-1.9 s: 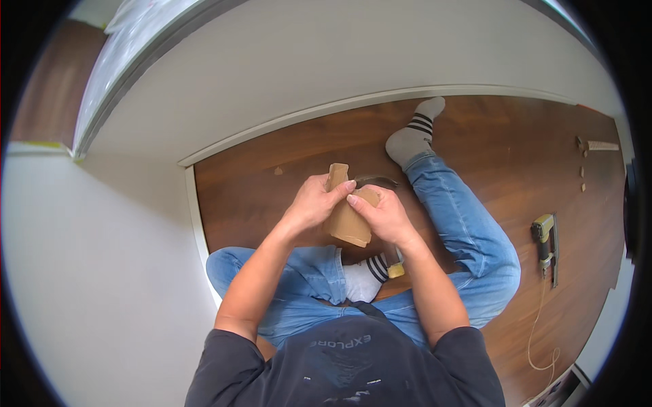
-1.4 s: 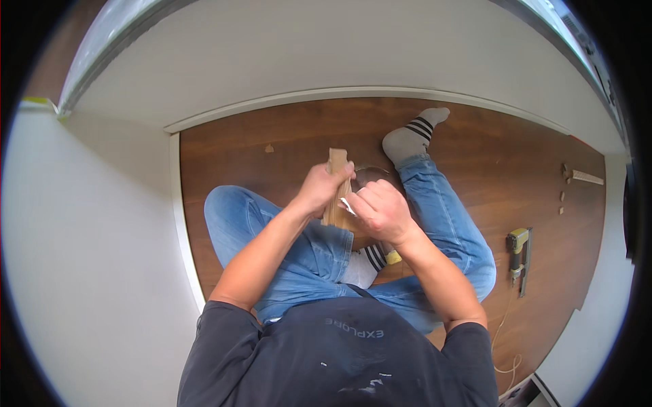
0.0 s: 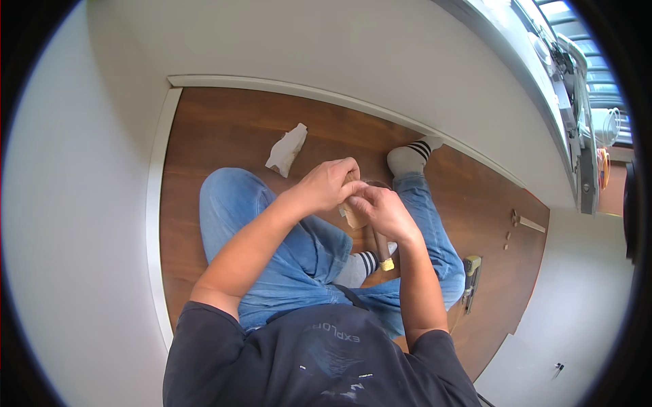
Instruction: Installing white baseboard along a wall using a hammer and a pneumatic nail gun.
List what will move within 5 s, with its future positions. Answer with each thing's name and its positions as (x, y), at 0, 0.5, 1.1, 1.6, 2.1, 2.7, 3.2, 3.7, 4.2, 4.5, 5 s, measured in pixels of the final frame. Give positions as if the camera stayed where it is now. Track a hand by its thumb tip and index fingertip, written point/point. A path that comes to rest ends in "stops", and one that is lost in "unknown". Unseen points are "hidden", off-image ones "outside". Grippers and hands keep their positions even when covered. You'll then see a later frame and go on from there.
small folded cardboard shim: (351, 214) (345, 185) (369, 162) (358, 167) (354, 169) (372, 133) (339, 101) (325, 100) (320, 101) (320, 101) hidden
long white baseboard: (357, 105) (357, 105) (357, 105) (357, 105) (357, 105) (349, 120) (329, 144) (323, 149) (322, 138) (339, 128) (331, 111)
left hand: (362, 182)/(354, 181) (342, 146)/(338, 163) (359, 166)/(356, 163) (354, 153)/(358, 156) (353, 160)/(352, 162) (300, 106)/(301, 94) (294, 109)/(298, 110) (293, 113)/(297, 115) (293, 109)/(300, 109) (297, 101)/(304, 98) (244, 90)/(241, 95)
right hand: (357, 200)/(360, 194) (349, 180)/(353, 184) (368, 168)/(368, 157) (363, 171)/(359, 161) (354, 169)/(354, 173) (376, 134)/(377, 130) (343, 101)/(345, 98) (329, 104)/(328, 106) (338, 109)/(337, 105) (375, 125)/(377, 111) (388, 120)/(390, 113)

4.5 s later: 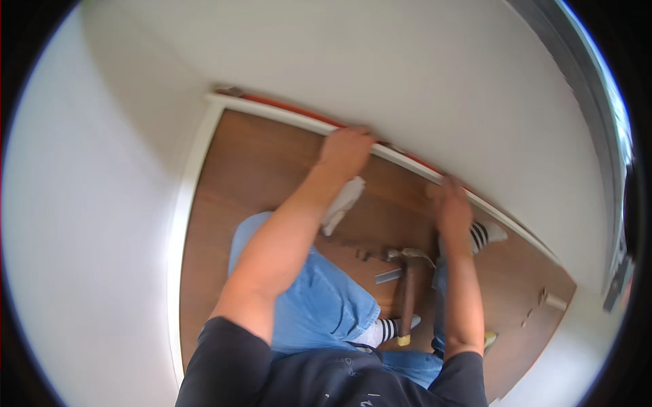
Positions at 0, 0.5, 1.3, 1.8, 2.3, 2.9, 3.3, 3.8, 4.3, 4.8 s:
long white baseboard: (397, 158) (382, 142) (385, 137) (399, 147) (400, 152) (405, 151) (391, 147) (383, 152) (381, 150) (373, 139)
shorter white baseboard: (178, 234) (178, 234) (178, 234) (178, 234) (178, 234) (178, 234) (178, 234) (178, 234) (178, 234) (170, 287)
claw hammer: (410, 288) (410, 288) (410, 288) (410, 288) (410, 288) (414, 284) (415, 268) (384, 243) (385, 249) (390, 242)
left hand: (360, 146)/(369, 142) (300, 119)/(296, 121) (291, 99)/(291, 105) (291, 99)/(289, 107) (293, 100)/(297, 110) (300, 97)/(307, 106) (299, 102)/(304, 113) (288, 109)/(291, 121) (283, 106)/(281, 124) (219, 134)/(221, 114)
right hand: (440, 191)/(446, 176) (454, 183)/(458, 174) (466, 184)/(461, 181) (465, 181)/(461, 182) (464, 180)/(460, 182) (416, 271)/(427, 267) (409, 253)/(416, 248) (377, 226)/(389, 218) (379, 229)/(394, 222) (380, 226)/(399, 216)

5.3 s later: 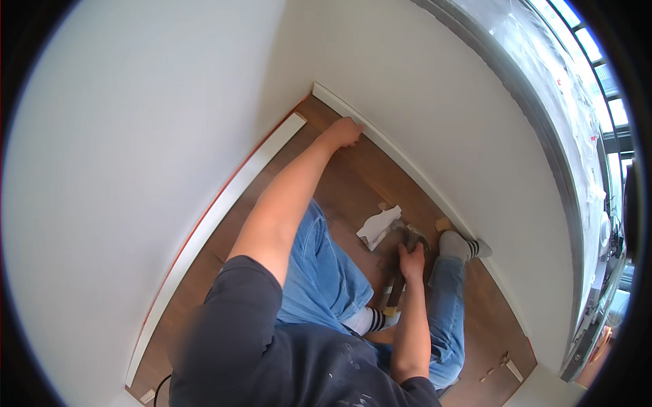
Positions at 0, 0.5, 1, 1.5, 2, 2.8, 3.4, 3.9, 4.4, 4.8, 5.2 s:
long white baseboard: (423, 180) (423, 183) (430, 192) (421, 182) (418, 176) (410, 172) (423, 185) stops
claw hammer: (404, 265) (406, 264) (415, 261) (418, 209) (440, 167) (423, 154) (376, 237) stops
left hand: (363, 132)/(355, 134) (378, 130)/(376, 138) (380, 133)/(379, 140) (378, 133)/(376, 142) (377, 133)/(370, 142) (381, 135)/(377, 143) (377, 134)/(370, 141) (375, 130)/(369, 140) (381, 263)/(387, 262) stops
right hand: (401, 244)/(414, 243) (403, 247)/(417, 247) (413, 248)/(419, 251) (425, 197)/(418, 206) (446, 159)/(446, 163) (422, 146)/(431, 148) (367, 225)/(384, 221) (408, 213)/(413, 216) unknown

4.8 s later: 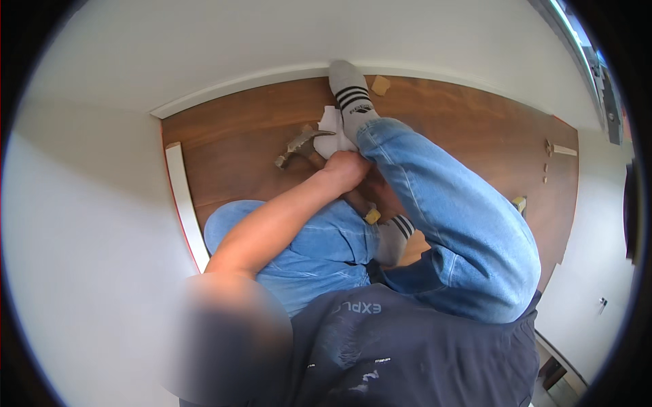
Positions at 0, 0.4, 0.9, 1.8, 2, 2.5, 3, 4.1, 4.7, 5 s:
claw hammer: (319, 164) (319, 164) (319, 164) (319, 164) (319, 164) (319, 164) (319, 164) (326, 165) (326, 143) (319, 124)
left hand: (363, 173)/(364, 172) (359, 174)/(359, 174) (366, 178)/(365, 175) (381, 175)/(382, 173) (377, 186)/(377, 183) (359, 164)/(370, 161) (259, 96)/(259, 87) (266, 86)/(270, 93) (268, 82)/(275, 84) (269, 81)/(275, 83)

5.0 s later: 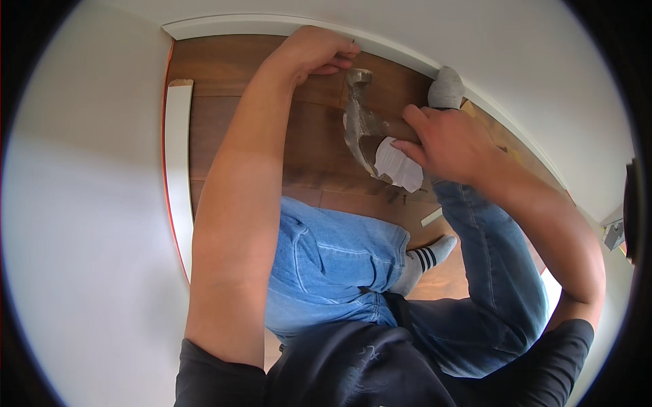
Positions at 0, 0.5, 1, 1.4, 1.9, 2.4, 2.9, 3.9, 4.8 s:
long white baseboard: (405, 57) (405, 57) (405, 57) (405, 57) (405, 57) (405, 57) (405, 57) (396, 57) (380, 49)
claw hammer: (401, 129) (387, 118) (386, 115) (385, 111) (382, 122) (384, 120) (391, 113) (422, 13) (404, 17)
single thin nail: (354, 43) (353, 44) (353, 44) (353, 44) (352, 42) (354, 42) (358, 43) (339, 43) (339, 43)
left hand: (354, 44)/(356, 50) (353, 44)/(357, 50) (351, 44)/(355, 50) (352, 45)/(358, 49) (354, 44)/(356, 49) (354, 43)/(357, 46) (355, 40)/(357, 45) (317, 28)/(313, 47) (260, 41)/(257, 39)
right hand: (402, 142)/(417, 122) (386, 128)/(405, 114) (383, 126)/(402, 111) (382, 122)/(401, 107) (382, 133)/(398, 114) (385, 132)/(400, 114) (391, 127)/(404, 107) outside outside

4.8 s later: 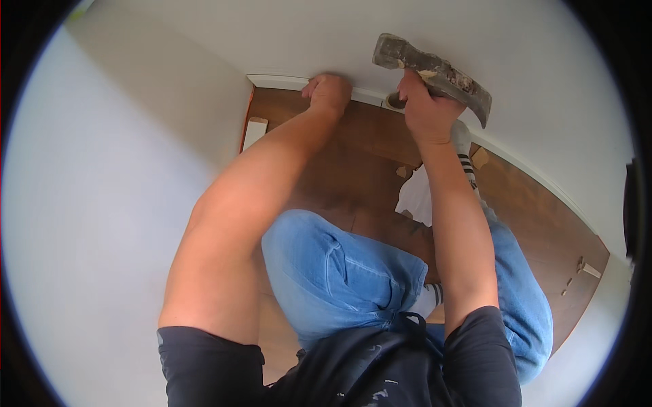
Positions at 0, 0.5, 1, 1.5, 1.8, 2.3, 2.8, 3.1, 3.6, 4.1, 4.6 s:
claw hammer: (420, 86) (406, 85) (396, 185) (376, 140) (380, 135) (406, 166) (407, 165) (407, 166) (403, 173) (417, 150) (408, 168)
left hand: (323, 93)/(320, 91) (332, 95)/(331, 96) (342, 96)/(339, 97) (342, 97)/(340, 97) (350, 98)/(349, 96) (335, 95)/(334, 95) stops
right hand: (398, 72)/(405, 69) (387, 75)/(391, 74) (396, 198)/(395, 171) (371, 145)/(381, 129) (379, 142)/(390, 126) (405, 176)/(407, 154) (413, 173)/(412, 152) (414, 175)/(413, 153) (411, 182)/(408, 160) (421, 160)/(422, 139) (414, 175)/(411, 153)

